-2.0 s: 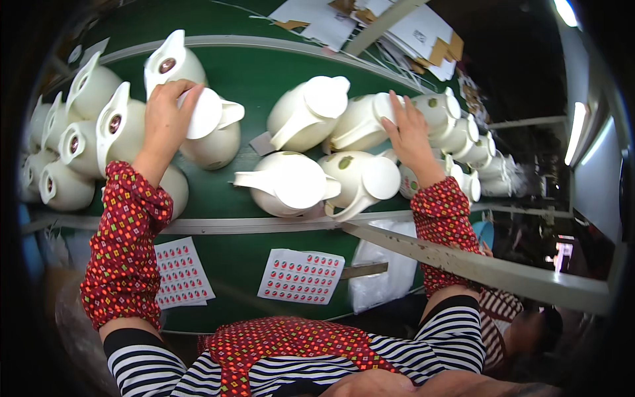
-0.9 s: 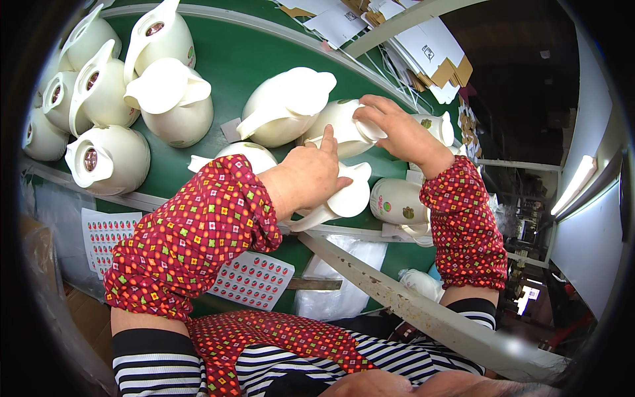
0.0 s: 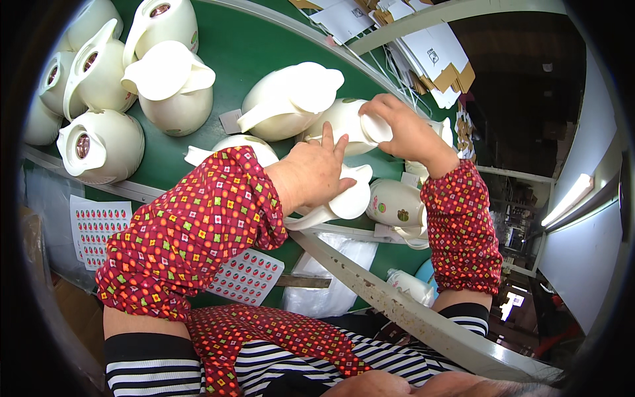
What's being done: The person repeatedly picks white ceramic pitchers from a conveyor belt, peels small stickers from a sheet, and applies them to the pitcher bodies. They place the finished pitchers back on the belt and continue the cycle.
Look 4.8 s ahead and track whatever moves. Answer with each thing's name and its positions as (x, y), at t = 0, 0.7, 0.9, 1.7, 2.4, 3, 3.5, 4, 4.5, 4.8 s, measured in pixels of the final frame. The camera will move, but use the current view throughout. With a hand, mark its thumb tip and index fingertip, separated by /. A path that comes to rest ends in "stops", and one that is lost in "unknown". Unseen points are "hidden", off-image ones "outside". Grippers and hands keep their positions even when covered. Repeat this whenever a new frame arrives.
white lidded pitcher: (339, 197) (339, 197) (339, 197) (339, 197) (322, 209) (326, 206) (326, 202) (330, 200) (332, 197) (334, 195)
white lidded pitcher: (349, 125) (351, 125) (353, 126) (352, 128) (357, 137) stops
left hand: (347, 180)/(341, 136) (348, 180)/(342, 137) (351, 181)/(342, 138) (353, 184)/(343, 138) (316, 232)/(309, 196) (314, 226)/(310, 191) stops
right hand: (382, 142)/(365, 115) (379, 146)/(369, 111) (380, 146)/(369, 109) (361, 118)/(395, 117) (353, 209)/(354, 173) (347, 206)/(358, 157) (365, 211)/(346, 181) (360, 214)/(343, 178) (363, 216)/(350, 177) (357, 211)/(359, 168)

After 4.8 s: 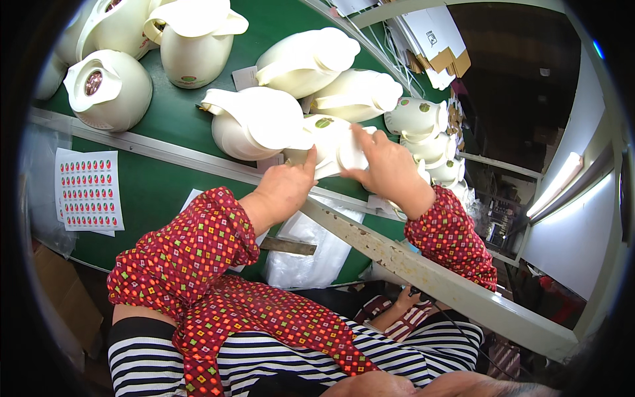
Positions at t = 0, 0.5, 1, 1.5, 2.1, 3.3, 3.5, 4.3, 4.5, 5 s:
white lidded pitcher: (332, 145) (334, 146) (333, 145) (338, 159) stops
white lidded pitcher: (255, 122) (255, 122) (255, 122) (279, 124) (290, 131) (284, 133) (295, 133) (268, 121) stops
left hand: (311, 186)/(310, 149) (312, 185)/(312, 149) (316, 182)/(315, 147) (256, 152)/(256, 84) (260, 151)/(275, 96) (258, 154)/(269, 100) (271, 151)/(274, 87) (317, 138)/(302, 91) stops
right hand: (351, 169)/(355, 128) (346, 173)/(366, 128) (338, 150)/(370, 133) (255, 223)/(272, 173) (292, 154)/(296, 107) (273, 118)/(311, 112) (297, 94)/(343, 83) (331, 72)/(361, 47) (331, 71)/(368, 57) (333, 57)/(374, 78)

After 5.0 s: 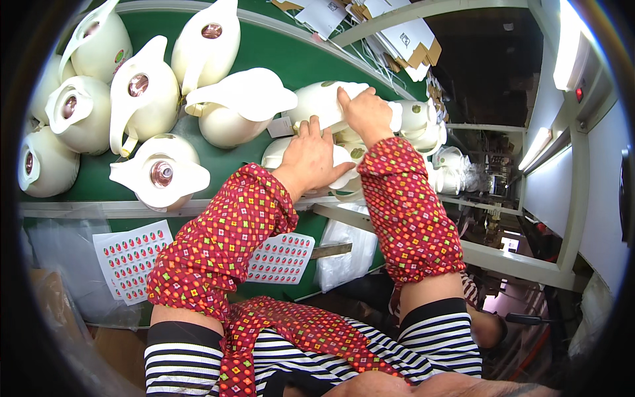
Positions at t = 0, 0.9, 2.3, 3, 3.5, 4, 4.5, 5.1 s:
white lidded pitcher: (327, 106) (347, 130) stops
sheet of red and green stickers: (278, 258) (278, 263) (281, 299) (277, 301) (281, 300) (274, 305) (282, 301) (283, 288)
small red and green sticker: hidden hidden hidden hidden (310, 276) (318, 267) (302, 251) hidden
left hand: (346, 165)/(323, 126) (275, 242)/(281, 229) (276, 260)/(271, 259) (277, 275)/(278, 276) (268, 264)/(272, 273) (271, 262)/(277, 270) (284, 272)/(286, 269) (274, 260)/(272, 269)
right hand: (338, 91)/(372, 99) (282, 248)/(288, 234) (292, 269)/(299, 261) (298, 277)/(297, 270) (303, 292)/(308, 286) (293, 283)/(295, 275) (292, 277)/(302, 259) (292, 273)/(306, 264)

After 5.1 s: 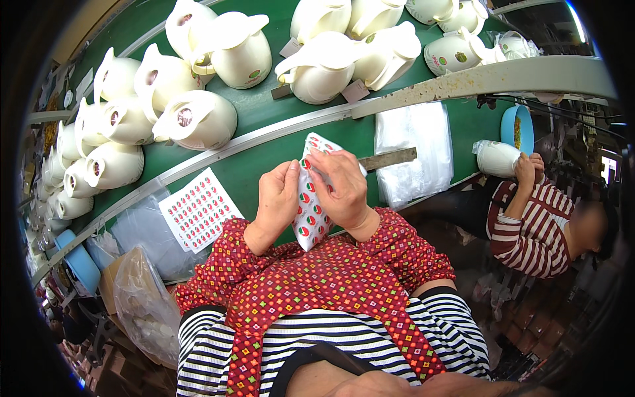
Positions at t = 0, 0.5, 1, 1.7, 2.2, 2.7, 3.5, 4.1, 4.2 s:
white lidded pitcher: (387, 56) (387, 56) (387, 56) (387, 56) (387, 56) (387, 56) (372, 30) outside (316, 6)
sheet of red and green stickers: (314, 194) (314, 181) (314, 194) (313, 145) (281, 179) stops
small red and green sticker: hidden hidden (311, 137) (317, 143) (356, 158) (419, 156) (430, 152) (447, 165) (445, 171)
small red and green sticker: (306, 164) (305, 159) (300, 159) (297, 162) (335, 186) (394, 173) (413, 166) (429, 185) (427, 193)
left hand: (296, 163)/(302, 176) (293, 160)/(299, 172) (290, 161)/(301, 162) (293, 161)/(295, 155) (267, 145)/(254, 119) (364, 52)/(400, 33) (395, 47)/(404, 30) (303, 16)/outside (280, 25)/outside
right hand: (315, 171)/(315, 152) (314, 168)/(321, 146) (306, 167)/(315, 139) (306, 166)/(322, 142) (340, 188)/(355, 166) (399, 176)/(419, 157) (419, 170)/(433, 154) (430, 189)/(446, 164) (429, 196)/(447, 170)

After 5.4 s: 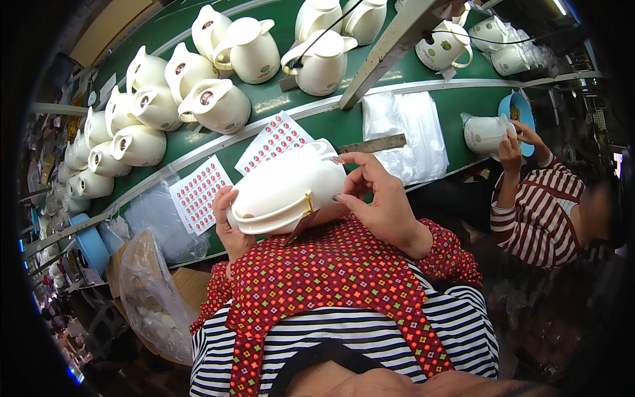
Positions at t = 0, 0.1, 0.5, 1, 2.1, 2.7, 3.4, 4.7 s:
white lidded pitcher: (289, 191) (289, 195) (285, 198) (288, 197) (434, 65) (429, 52) stops
white lidded pitcher: (365, 18) (365, 18) (365, 18) (365, 18) (365, 18) (362, 13) (434, 86) (410, 194)
small red and green sticker: (337, 160) (333, 163) (328, 161) hidden (437, 178) (429, 172) (457, 169) (391, 225)
left hand: (255, 212)/(235, 192) (259, 217)/(236, 196) (262, 223)/(236, 202) (263, 225)/(236, 205) (433, 78)/(449, 62) (360, 24)/(338, 16) (420, 54)/(427, 53) (403, 142)/(407, 141)
right hand: (342, 199)/(340, 161) (339, 201)/(335, 164) (335, 201)/(330, 163) (333, 199)/(336, 153) (435, 180)/(437, 179) (429, 170)/(430, 167) (459, 179)/(461, 176) (394, 229)/(398, 220)

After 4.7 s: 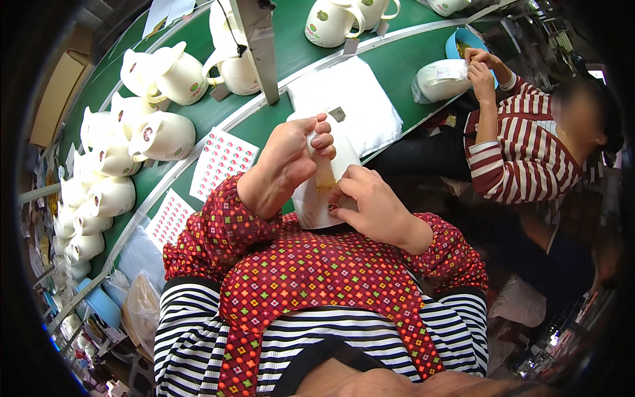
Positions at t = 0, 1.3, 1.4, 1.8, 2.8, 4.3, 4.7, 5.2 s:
white lidded pitcher: (325, 174) (288, 27) (288, 12) stops
white lidded pitcher: (226, 25) (226, 25) (226, 25) (226, 25) (226, 25) (226, 25) (226, 25) (240, 11)
sheet of red and green stickers: (223, 166) (223, 166) (220, 173) (227, 174) (216, 199) (231, 184) (237, 177) (237, 177)
left hand: (320, 119)/(325, 116) (267, 168)/(263, 164) (234, 193)/(223, 188) (222, 170)/(205, 163) (226, 173)/(229, 173) (234, 166)/(231, 164) (247, 46)/(244, 35) (266, 7)/outside
right hand: (337, 212)/(338, 201) (296, 32)/(298, 39) (292, 23)/(293, 28) (312, 30)/(312, 30) (247, 173)/(231, 167) (272, 143)/(262, 110) (330, 118)/(337, 83) (358, 115)/(366, 89)

